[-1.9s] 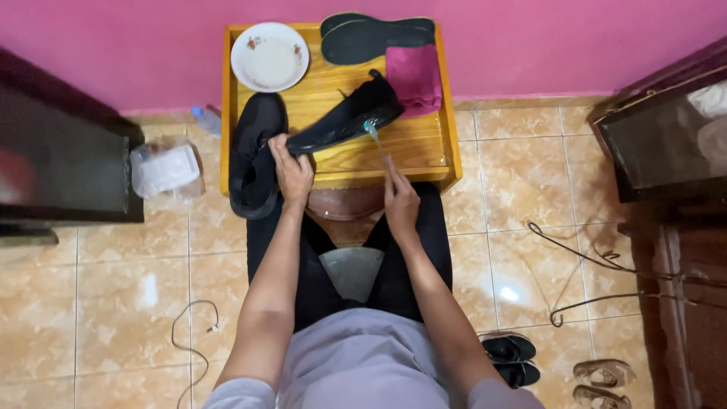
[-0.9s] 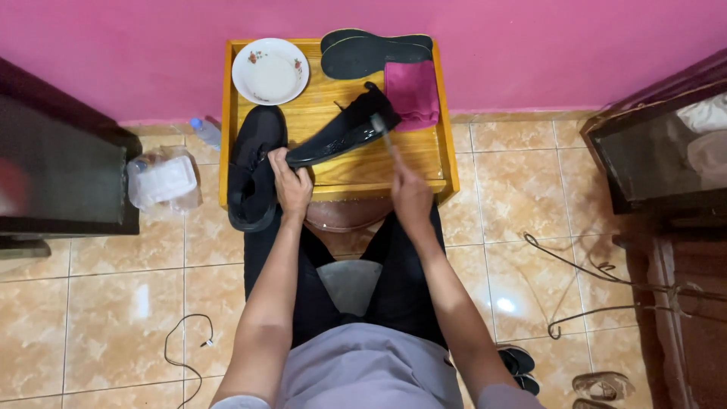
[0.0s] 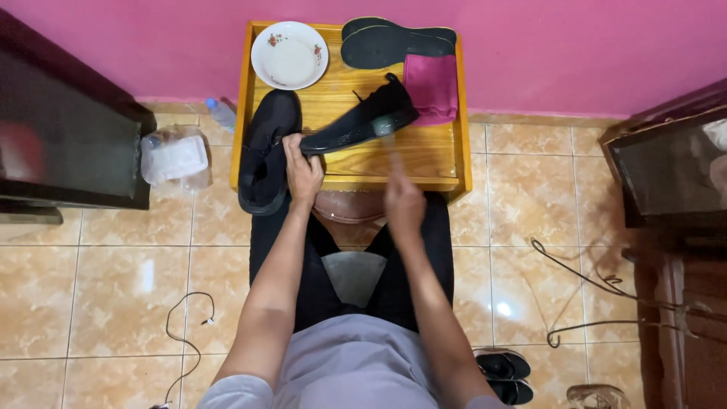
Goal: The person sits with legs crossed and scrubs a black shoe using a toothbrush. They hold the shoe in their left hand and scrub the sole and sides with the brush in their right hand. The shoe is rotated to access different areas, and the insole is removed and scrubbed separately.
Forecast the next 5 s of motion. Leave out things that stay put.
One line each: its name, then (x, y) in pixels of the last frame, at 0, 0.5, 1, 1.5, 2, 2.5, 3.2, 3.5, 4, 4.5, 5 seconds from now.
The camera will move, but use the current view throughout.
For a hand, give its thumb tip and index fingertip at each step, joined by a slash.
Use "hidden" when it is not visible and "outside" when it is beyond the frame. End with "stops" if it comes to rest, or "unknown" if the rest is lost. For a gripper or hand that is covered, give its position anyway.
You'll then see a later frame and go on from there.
toothbrush with teal head: (393, 153) (347, 169) (335, 174) (356, 162) (366, 157) (397, 140) (373, 151) (389, 146) (428, 130) (431, 130) (418, 137)
right hand: (394, 179)/(396, 158) (352, 199)/(353, 175) (334, 198)/(330, 186) (357, 187)/(356, 169) (374, 185)/(370, 165) (404, 167)/(402, 145) (386, 179)/(379, 156) (398, 175)/(391, 148) (431, 157)/(428, 138) (433, 152)/(431, 137) (424, 165)/(421, 138)

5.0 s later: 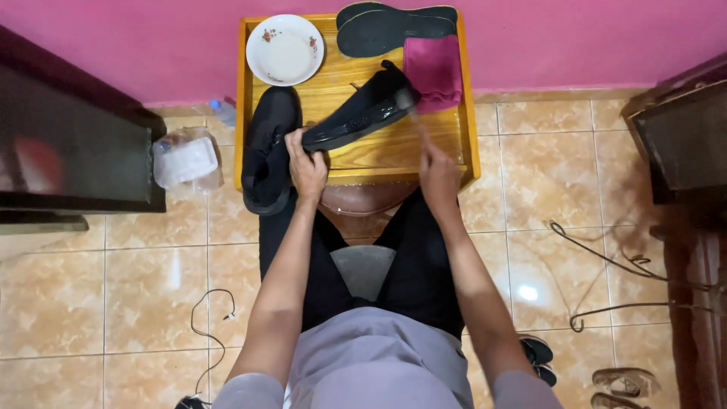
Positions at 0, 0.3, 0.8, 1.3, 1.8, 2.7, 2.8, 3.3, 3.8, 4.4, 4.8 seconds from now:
toothbrush with teal head: (418, 126) (399, 138) (344, 161) (349, 161) (343, 160) (378, 148) (406, 129) (385, 144) (362, 153) (361, 161) (398, 142)
right hand: (426, 155)/(421, 127) (406, 165)/(405, 139) (354, 191)/(349, 166) (352, 190)/(345, 175) (349, 188)/(348, 164) (385, 174)/(378, 151) (409, 153)/(407, 134) (395, 168)/(383, 145) (377, 180)/(370, 158) (374, 187)/(365, 167) (403, 167)/(398, 146)

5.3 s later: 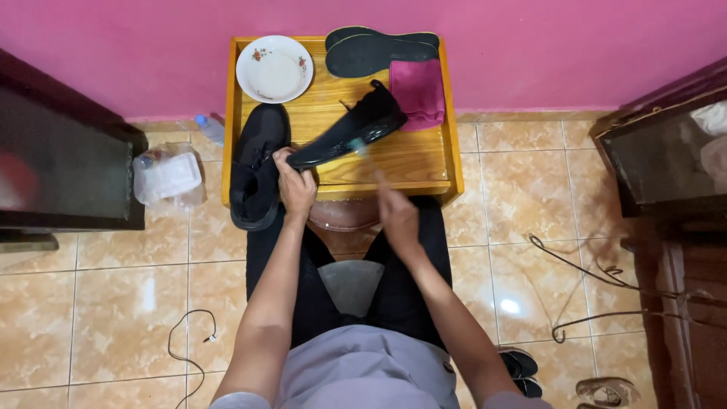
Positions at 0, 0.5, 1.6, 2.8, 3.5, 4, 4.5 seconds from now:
toothbrush with teal head: (374, 169) (365, 168) (384, 153) (335, 180) (311, 182) (379, 156) (349, 161)
right hand: (376, 193)/(374, 186) (373, 192)/(368, 174) (391, 179)/(387, 156) (333, 202)/(334, 190) (319, 208)/(316, 193) (383, 182)/(378, 158) (360, 191)/(355, 171)

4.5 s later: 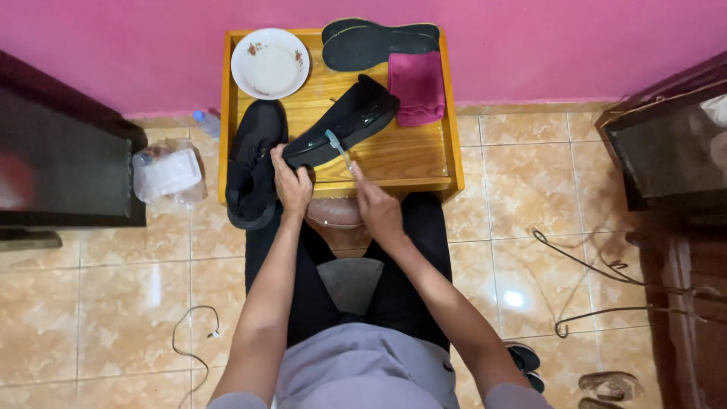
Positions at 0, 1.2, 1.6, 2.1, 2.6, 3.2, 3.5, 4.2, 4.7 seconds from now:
toothbrush with teal head: (346, 158) (381, 151) (416, 137) (418, 142) (367, 163) (325, 181) (339, 177) (390, 151) (403, 144)
right hand: (358, 189)/(352, 168) (390, 176)/(383, 153) (414, 160)/(413, 141) (415, 157)/(416, 139) (376, 191)/(372, 168) (335, 203)/(333, 189) (339, 203)/(340, 180) (391, 178)/(391, 156) (401, 168)/(402, 146)

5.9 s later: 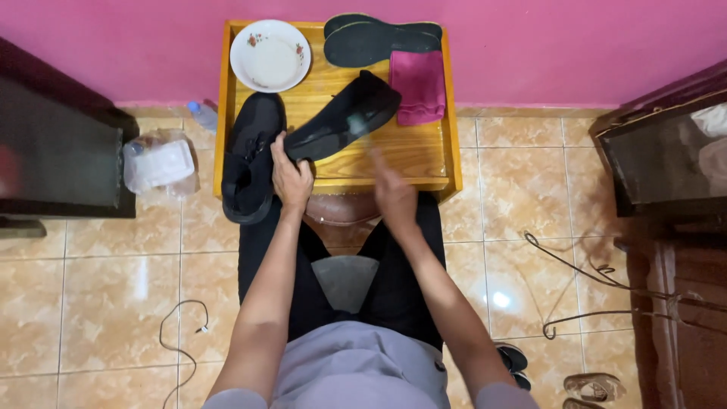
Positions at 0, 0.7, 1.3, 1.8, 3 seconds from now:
toothbrush with teal head: (371, 149) (378, 152) (419, 133) (376, 155) (324, 173)
left hand: (299, 160)/(281, 132) (300, 159)/(294, 147) (298, 158)/(293, 147) (297, 158)/(293, 145) (297, 162)/(289, 131)
right hand: (379, 176)/(373, 151) (386, 180)/(383, 156) (417, 153)/(418, 136) (386, 185)/(384, 160) (334, 203)/(330, 178)

